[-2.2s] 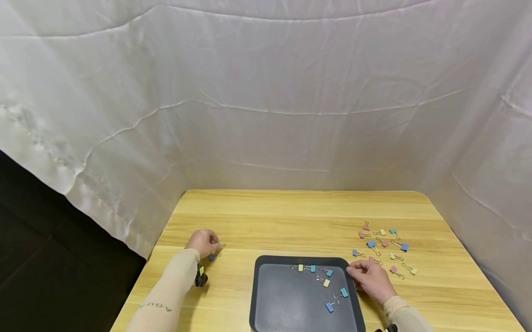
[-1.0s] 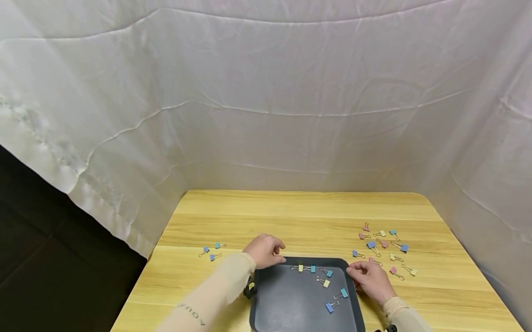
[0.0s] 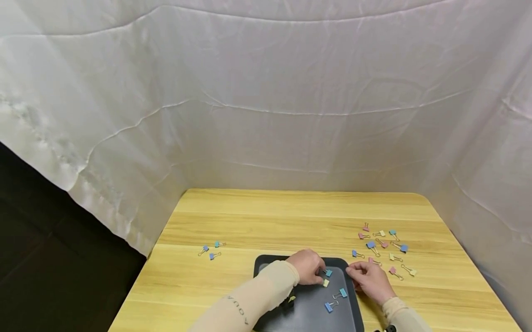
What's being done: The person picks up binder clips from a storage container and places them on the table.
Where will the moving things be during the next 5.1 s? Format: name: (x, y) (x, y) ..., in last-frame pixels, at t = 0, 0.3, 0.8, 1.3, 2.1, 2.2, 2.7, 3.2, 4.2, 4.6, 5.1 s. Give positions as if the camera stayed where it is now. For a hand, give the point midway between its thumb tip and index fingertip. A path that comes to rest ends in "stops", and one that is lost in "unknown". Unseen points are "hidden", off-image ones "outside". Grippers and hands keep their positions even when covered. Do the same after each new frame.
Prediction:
yellow binder clip: (326, 283) (327, 284) (330, 286) (324, 277) (292, 257) (287, 256) (254, 248) (215, 253) hidden hidden hidden
left hand: (325, 278) (328, 286) (331, 289) (325, 280) (292, 261) (288, 260) (257, 251) (218, 254) (201, 267) (201, 269) (206, 264)

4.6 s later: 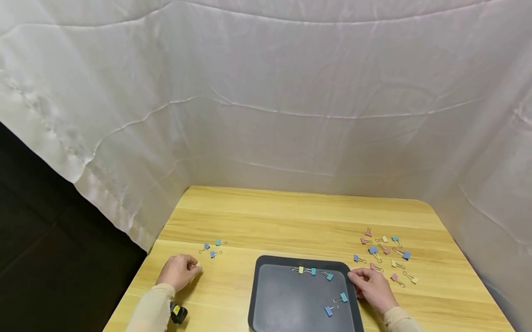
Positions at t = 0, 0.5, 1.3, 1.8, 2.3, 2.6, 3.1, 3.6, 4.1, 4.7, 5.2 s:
blue binder clip: (328, 312) (328, 312) (328, 312) (328, 312) (328, 312) (328, 312) (328, 311) (328, 309) (322, 296) (290, 257) (255, 237)
left hand: (201, 267) (206, 263) (268, 258) (294, 269) (316, 285) (328, 302) (330, 317) (328, 311) (322, 296) (291, 257) (257, 239)

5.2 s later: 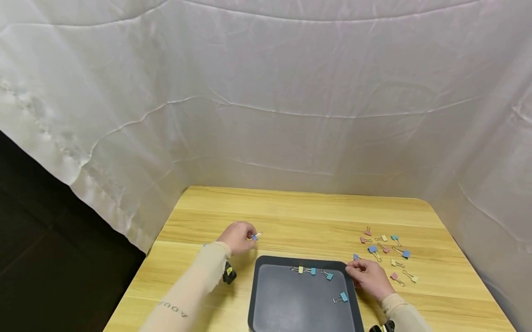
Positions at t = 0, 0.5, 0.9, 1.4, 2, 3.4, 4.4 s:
blue binder clip: (254, 238) (215, 239) (193, 246) (189, 254) hidden (192, 258) (192, 258)
left hand: (256, 240) (218, 241) (199, 248) (194, 256) (195, 257) (293, 258) (340, 304)

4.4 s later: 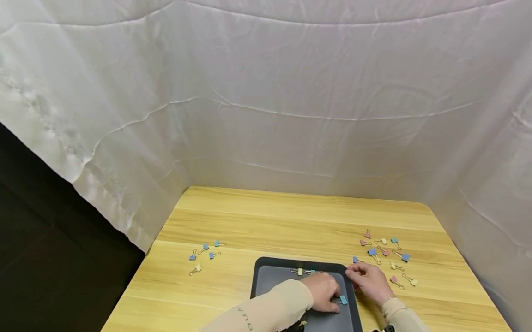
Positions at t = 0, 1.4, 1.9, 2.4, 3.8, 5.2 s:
teal binder clip: (343, 300) (329, 282) (302, 260) (267, 246) (219, 263) hidden
left hand: (339, 306) (329, 285) (303, 260) (269, 247) (220, 265) (258, 254)

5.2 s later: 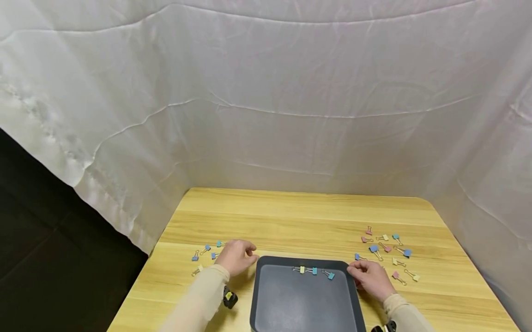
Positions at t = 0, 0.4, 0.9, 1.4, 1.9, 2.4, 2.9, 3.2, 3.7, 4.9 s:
yellow binder clip: (302, 269) (302, 269) (302, 269) (308, 279) (310, 279) (296, 261) (274, 243) (253, 236) (223, 231) hidden
left hand: (259, 253) (284, 262) (301, 273) (312, 282) (309, 283) (298, 263) (276, 243) (256, 236) (226, 234) (223, 235)

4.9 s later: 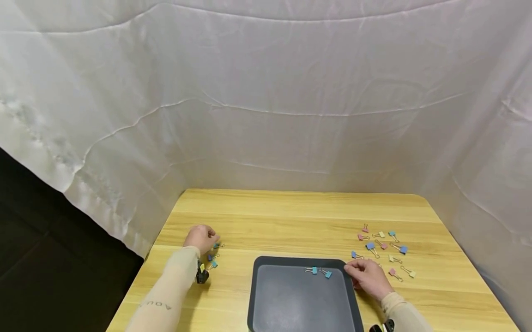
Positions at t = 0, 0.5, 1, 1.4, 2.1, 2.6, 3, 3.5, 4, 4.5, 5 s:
teal binder clip: (327, 274) (327, 274) (327, 274) (327, 274) (329, 278) (329, 280) (329, 280) (316, 264) (280, 247) (243, 245) (195, 263)
left hand: (220, 236) (256, 240) (292, 255) (317, 269) (331, 282) (331, 285) (333, 284) (317, 268) (284, 248) (246, 247) (198, 266)

